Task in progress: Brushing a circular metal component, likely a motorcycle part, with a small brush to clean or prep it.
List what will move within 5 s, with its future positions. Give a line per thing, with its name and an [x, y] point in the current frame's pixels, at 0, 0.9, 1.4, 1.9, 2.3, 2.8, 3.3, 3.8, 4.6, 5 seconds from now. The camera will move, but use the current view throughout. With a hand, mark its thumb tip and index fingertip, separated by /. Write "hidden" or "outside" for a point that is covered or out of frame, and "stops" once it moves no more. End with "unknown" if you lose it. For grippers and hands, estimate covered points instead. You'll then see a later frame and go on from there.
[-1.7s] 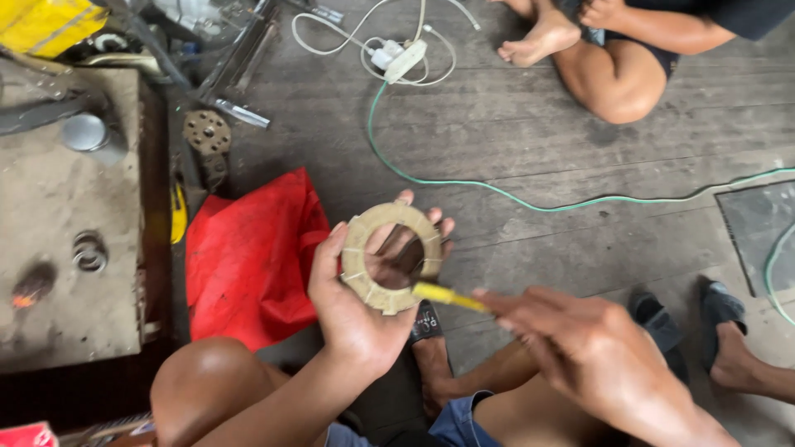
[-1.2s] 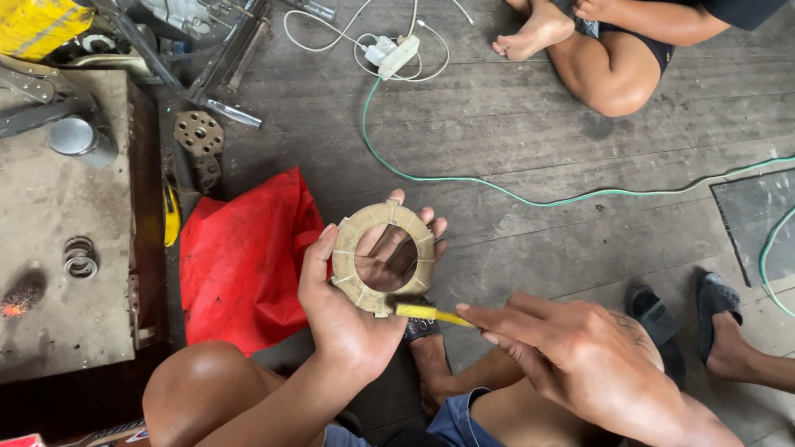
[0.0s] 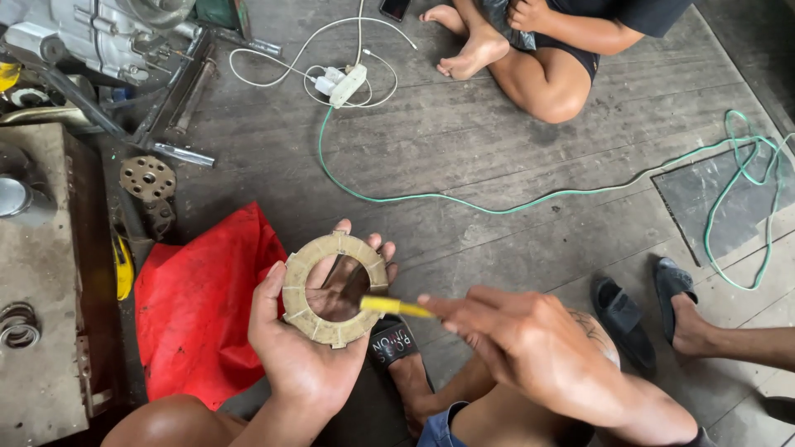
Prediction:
tan ring-shaped clutch plate: [334, 289] [331, 289] [331, 287] [334, 288] [335, 288] [337, 284] [350, 297] [353, 297] [374, 267] [400, 252]
small yellow brush: [401, 308] [395, 314] [398, 316] [396, 315] [400, 310] [406, 313] [423, 308] [424, 321] [453, 278] [475, 262]
left hand: [280, 265]/[346, 229] [275, 265]/[342, 228] [276, 265]/[341, 227] [279, 263]/[344, 226] [280, 264]/[346, 227] [284, 263]/[348, 226] [292, 277]/[358, 230] [296, 277]/[360, 232] [323, 249]/[377, 211] [355, 229]/[406, 197]
right hand: [458, 329]/[422, 300] [452, 337]/[413, 312] [451, 336]/[414, 311] [460, 339]/[413, 315] [459, 330]/[419, 304] [456, 337]/[422, 309] [477, 334]/[442, 308] [477, 343]/[442, 315] [493, 310]/[465, 287] [516, 283]/[489, 261]

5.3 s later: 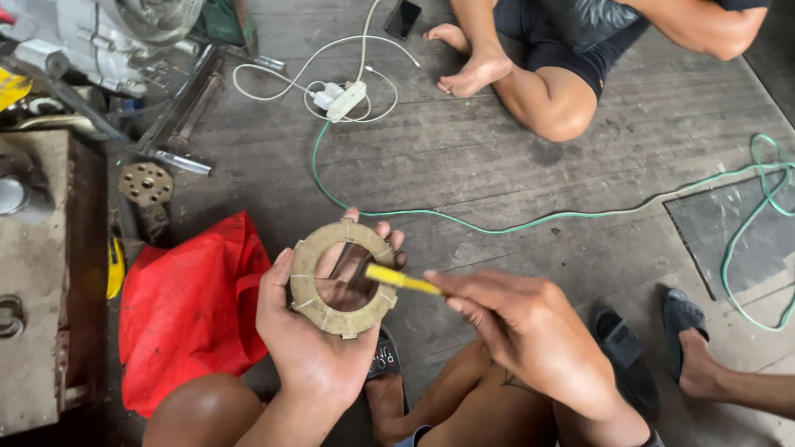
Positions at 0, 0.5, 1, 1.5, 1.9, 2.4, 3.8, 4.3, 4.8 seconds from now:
tan ring-shaped clutch plate: [343, 278] [323, 297] [287, 301] [277, 302] [282, 298] [276, 294] [266, 290] [262, 290] [259, 290]
small yellow brush: [407, 282] [393, 295] [345, 313] [337, 314] [337, 329] [333, 342] [343, 320] [345, 308] [350, 298]
left hand: [289, 255]/[354, 218] [267, 272]/[335, 240] [231, 279]/[305, 242] [219, 279]/[297, 243] [225, 276]/[296, 244] [217, 272]/[293, 236] [200, 270]/[282, 229] [197, 269]/[278, 229] [194, 271]/[274, 229]
right hand: [449, 314]/[421, 287] [435, 333]/[404, 306] [388, 347]/[360, 319] [381, 344]/[355, 314] [388, 350]/[359, 318] [399, 352]/[359, 326] [392, 346]/[362, 315] [391, 341]/[363, 308] [395, 336]/[366, 306]

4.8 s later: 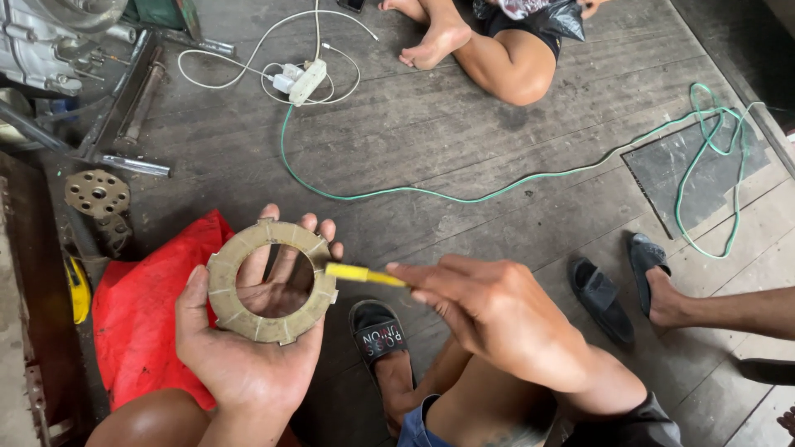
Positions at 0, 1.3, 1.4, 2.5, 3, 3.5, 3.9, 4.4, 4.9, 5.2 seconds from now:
small yellow brush: [369, 276] [351, 307] [347, 320] [360, 288] [363, 278] [361, 288] [347, 316] [357, 294] [348, 316] [350, 313]
left hand: [200, 270]/[274, 217] [201, 268]/[280, 215] [202, 268]/[281, 215] [206, 267]/[286, 216] [208, 266]/[286, 213] [213, 265]/[287, 215] stops
right hand: [420, 306]/[386, 281] [407, 327]/[371, 299] [406, 329]/[370, 300] [417, 313]/[382, 300] [418, 309]/[384, 293] [412, 310]/[380, 284] [406, 326]/[370, 301] [410, 311]/[379, 283] [409, 321]/[372, 297] [410, 321]/[374, 297]

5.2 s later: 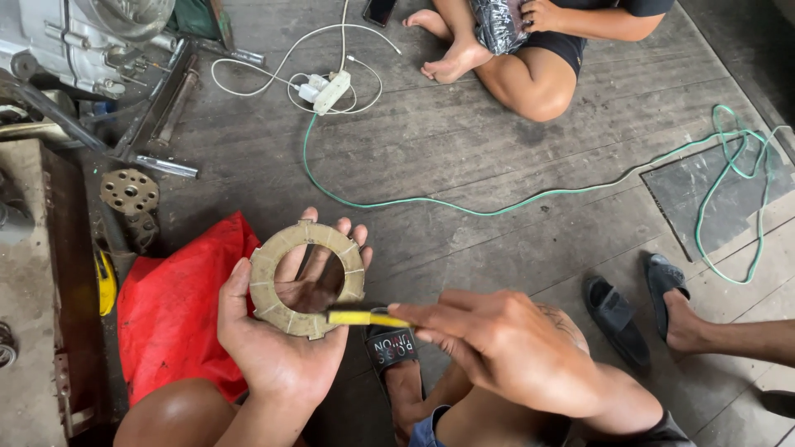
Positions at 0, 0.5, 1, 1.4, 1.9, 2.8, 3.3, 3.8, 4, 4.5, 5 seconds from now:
tan ring-shaped clutch plate: [307, 279] [309, 279] [316, 277] [320, 272] [328, 266] [331, 268] [329, 267] stops
small yellow brush: [371, 318] [377, 313] [383, 309] [389, 300] [403, 278] [399, 291] [397, 293] [398, 291] [400, 286] [397, 294] [392, 309]
left hand: [244, 262]/[314, 220] [248, 261]/[317, 218] [256, 258]/[323, 215] [258, 253]/[329, 211] [269, 246]/[339, 211] [273, 245]/[340, 212] [272, 245]/[339, 213] [267, 246]/[335, 213] stops
right hand: [429, 328]/[395, 303] [431, 324]/[400, 299] [443, 320]/[420, 310] [444, 327]/[408, 297] [450, 308]/[422, 274] [448, 311]/[418, 281] [443, 313]/[415, 285] [446, 320]/[415, 289] [448, 312]/[417, 283] [447, 321]/[413, 296] [444, 328]/[410, 299]

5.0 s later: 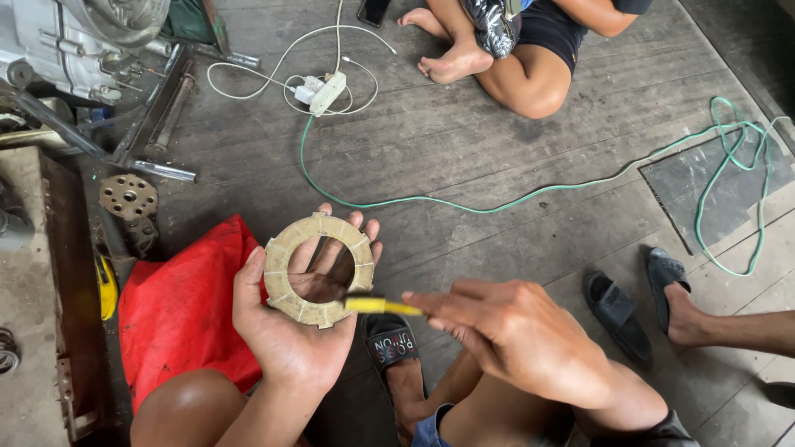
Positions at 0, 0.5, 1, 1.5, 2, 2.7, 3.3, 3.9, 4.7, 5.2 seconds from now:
small yellow brush: [386, 307] [385, 310] [383, 319] [392, 293] [395, 288] [399, 285] [392, 306] [398, 289] [388, 296] [387, 297]
right hand: [439, 324]/[405, 296] [438, 324]/[404, 296] [441, 327]/[404, 300] [443, 314]/[412, 284] [446, 310]/[416, 280] [447, 315]/[417, 293] [447, 318]/[414, 290] [445, 317]/[412, 289] [439, 322]/[404, 295] [442, 320]/[405, 295]

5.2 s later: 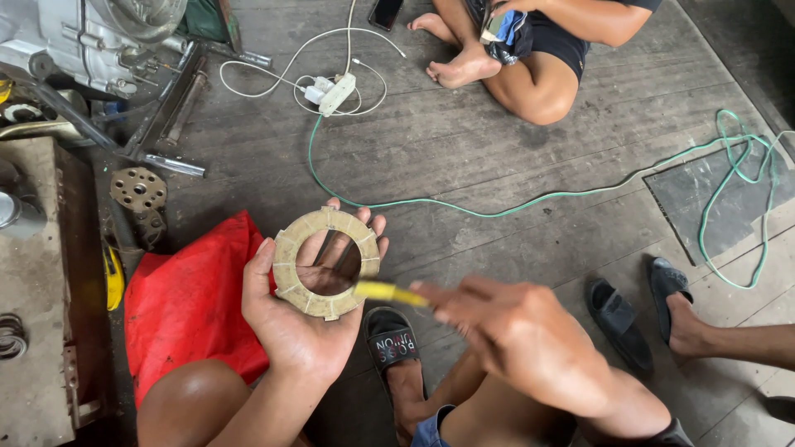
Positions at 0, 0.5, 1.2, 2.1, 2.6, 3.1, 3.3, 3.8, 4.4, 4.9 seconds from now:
small yellow brush: [395, 293] [406, 275] [404, 277] [388, 306] [382, 316] [379, 317] [390, 296] [390, 294] [384, 310] [388, 303]
right hand: [448, 317]/[413, 291] [451, 307]/[422, 281] [454, 307]/[429, 298] [449, 315]/[427, 308] [448, 325]/[416, 316] [444, 327]/[403, 307] [443, 319]/[407, 292] stops

